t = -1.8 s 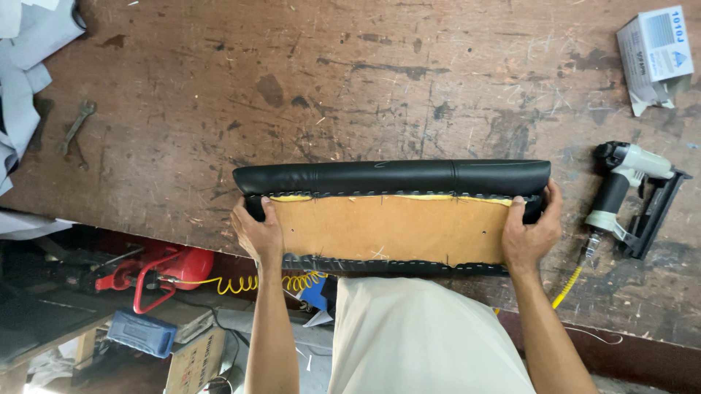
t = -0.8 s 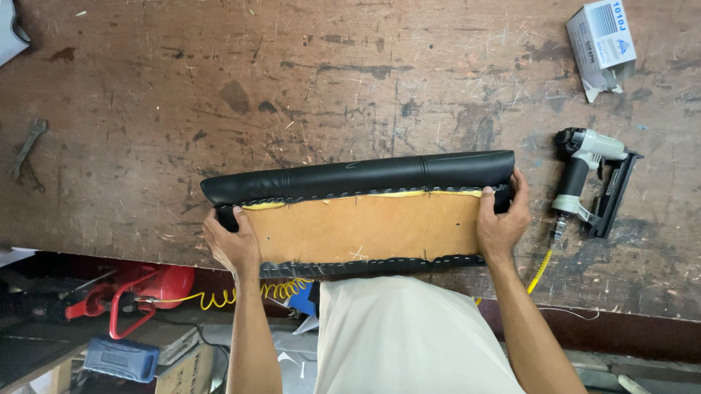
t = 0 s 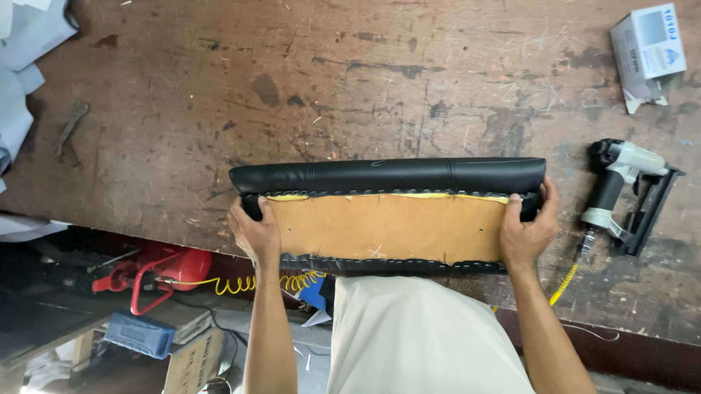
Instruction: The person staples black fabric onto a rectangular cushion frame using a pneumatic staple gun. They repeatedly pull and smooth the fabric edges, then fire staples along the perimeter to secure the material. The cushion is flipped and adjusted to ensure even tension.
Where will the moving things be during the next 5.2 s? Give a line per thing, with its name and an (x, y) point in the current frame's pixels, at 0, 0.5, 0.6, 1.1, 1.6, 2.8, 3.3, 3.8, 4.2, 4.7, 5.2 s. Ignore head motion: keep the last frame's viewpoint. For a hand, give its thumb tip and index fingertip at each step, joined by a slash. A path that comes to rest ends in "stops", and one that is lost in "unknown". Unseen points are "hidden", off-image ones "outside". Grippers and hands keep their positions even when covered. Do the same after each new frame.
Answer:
black upholstered rectangular cushion: (387, 219) (387, 218) (386, 218) (385, 219) (383, 217) (384, 217) (387, 213) (401, 174) (404, 183) (406, 189) (397, 188)
left hand: (263, 197)/(241, 196) (263, 197)/(241, 196) (263, 197)/(241, 195) (262, 198)/(239, 197) (262, 197)/(239, 195) (263, 196)/(241, 195) (266, 192)/(236, 182) (279, 128)/(259, 114) (284, 143)/(262, 131) (288, 155)/(266, 143) (283, 156)/(263, 146)
right hand: (517, 195)/(546, 176) (518, 195)/(547, 176) (518, 195)/(547, 176) (517, 195)/(546, 176) (517, 195)/(546, 176) (517, 196)/(547, 176) (518, 191)/(547, 171) (538, 158)/(573, 137) (538, 174)/(582, 157) (542, 187)/(585, 173) (541, 187)/(588, 172)

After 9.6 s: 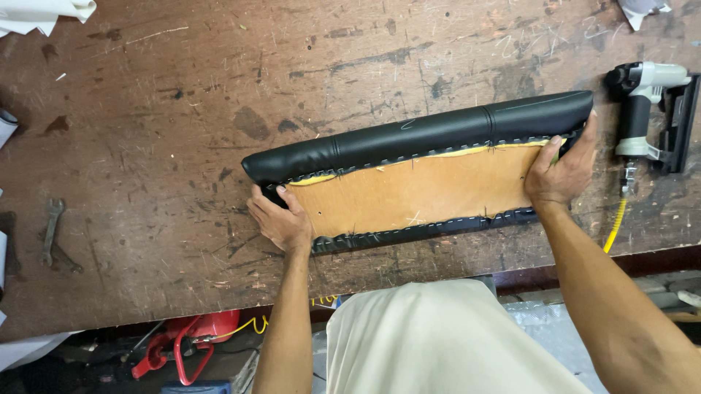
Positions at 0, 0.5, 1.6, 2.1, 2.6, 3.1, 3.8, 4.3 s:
black upholstered rectangular cushion: (419, 178) (419, 179) (419, 178) (418, 177) (417, 178) (418, 177) (411, 166) (402, 161)
left hand: (281, 187)/(255, 183) (282, 188)/(256, 184) (282, 187)/(257, 183) (282, 186)/(255, 183) (282, 185)/(256, 181) (284, 184)/(259, 180) (275, 160)/(258, 150) (289, 213)/(269, 208)
right hand: (555, 139)/(597, 112) (554, 137)/(596, 111) (554, 137)/(596, 110) (553, 134)/(594, 110) (552, 134)/(595, 108) (554, 135)/(596, 107) (567, 117)/(579, 95) (569, 175)/(578, 152)

